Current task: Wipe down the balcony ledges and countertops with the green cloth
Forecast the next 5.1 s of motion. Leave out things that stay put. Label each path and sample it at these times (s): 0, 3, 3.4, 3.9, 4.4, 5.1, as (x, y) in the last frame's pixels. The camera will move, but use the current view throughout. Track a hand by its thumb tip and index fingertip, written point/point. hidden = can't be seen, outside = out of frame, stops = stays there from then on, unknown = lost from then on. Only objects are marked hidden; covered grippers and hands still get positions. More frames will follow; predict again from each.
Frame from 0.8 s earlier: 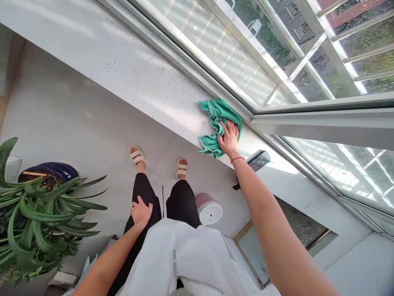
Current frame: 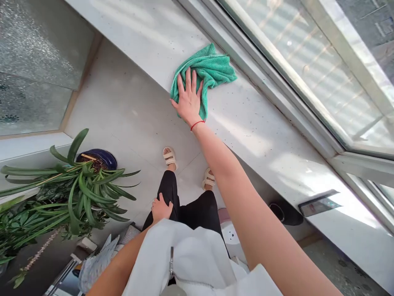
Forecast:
green cloth: (202, 76) (173, 66) (223, 114) (244, 136) (256, 150) (271, 235)
right hand: (170, 97)/(178, 73) (177, 104)/(169, 83) (227, 143)/(215, 130) (248, 162)/(235, 150) (255, 174)/(243, 162) (277, 226)/(276, 230)

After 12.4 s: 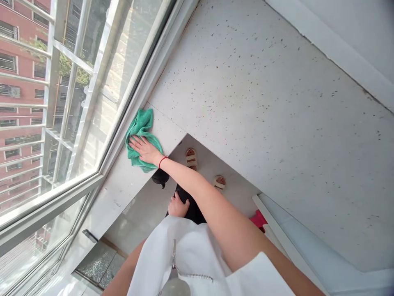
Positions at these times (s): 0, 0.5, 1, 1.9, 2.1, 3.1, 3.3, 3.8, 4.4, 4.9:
green cloth: (142, 140) (277, 155) (312, 162) (127, 182) (143, 154) (107, 219) (116, 210) (107, 216) (119, 204) (121, 196)
left hand: (186, 201)/(176, 193) (197, 215)/(185, 208) (182, 234)/(173, 231) (168, 234)/(164, 230) (170, 236)/(166, 231) (171, 236)/(169, 232) (171, 236)/(169, 232) (170, 237)/(169, 231) (171, 234)/(168, 229) (175, 230)/(171, 228)
right hand: (139, 153)/(132, 142) (260, 171)/(270, 154) (281, 142)/(298, 118) (131, 188)/(122, 180) (138, 163)/(140, 147) (122, 220)/(114, 226) (127, 213)/(124, 217) (115, 217)/(105, 218) (126, 212)/(122, 211) (120, 204)/(114, 202)

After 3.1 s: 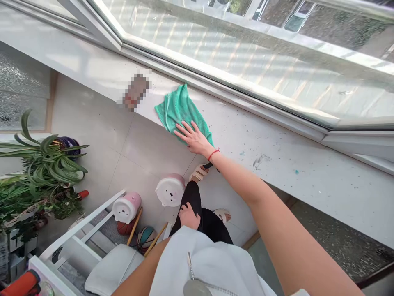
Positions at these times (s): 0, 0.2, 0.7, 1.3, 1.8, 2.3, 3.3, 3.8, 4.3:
green cloth: (182, 117) (210, 133) (231, 138) (247, 151) (253, 148) outside outside outside outside
left hand: (195, 215)/(187, 204) (196, 215)/(187, 204) (196, 215)/(188, 203) (197, 214)/(190, 202) (207, 219)/(197, 207) (220, 230)/(209, 219) (372, 261)/(373, 250) outside outside/(322, 295)
right hand: (189, 144)/(174, 132) (218, 157)/(199, 148) (230, 153)/(225, 134) (232, 163)/(225, 152) (244, 151)/(236, 135) outside outside outside outside/(358, 295)

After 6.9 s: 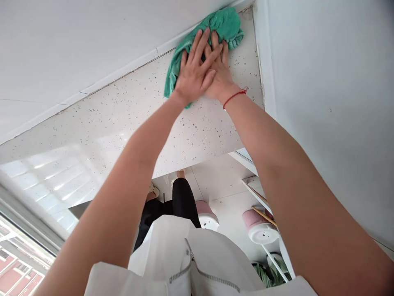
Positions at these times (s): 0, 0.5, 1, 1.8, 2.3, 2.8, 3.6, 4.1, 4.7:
green cloth: (202, 51) (242, 134) (235, 107) (105, 165) (94, 175) (85, 184) (27, 150) (84, 231) (74, 203)
left hand: (220, 72)/(220, 45) (252, 160)/(263, 148) (247, 132)/(259, 111) (116, 171)/(98, 162) unknown
right hand: (192, 65)/(197, 41) (237, 147)/(232, 141) (222, 117)/(233, 98) (105, 176)/(92, 169) unknown

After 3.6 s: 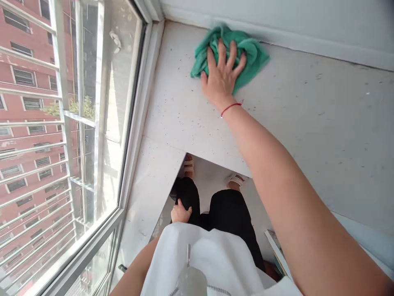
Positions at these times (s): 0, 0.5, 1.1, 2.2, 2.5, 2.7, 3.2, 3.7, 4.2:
green cloth: (228, 58) (153, 174) (179, 145) (156, 172) (162, 169) (154, 195) (141, 236) (133, 241) (145, 222)
left hand: (189, 207)/(178, 199) (187, 204)/(177, 197) (188, 209)/(178, 201) (158, 215)/(154, 199) (159, 217)/(156, 200) (152, 222)/(148, 204) (158, 277)/(157, 264) (158, 292)/(162, 294) (163, 284)/(160, 278)
right hand: (205, 70)/(212, 46) (155, 177)/(148, 179) (173, 153)/(168, 146) (157, 182)/(149, 173) (153, 178)/(150, 164) (147, 203)/(144, 192) (139, 242)/(136, 236) (130, 252)/(125, 245) (140, 231)/(141, 216)

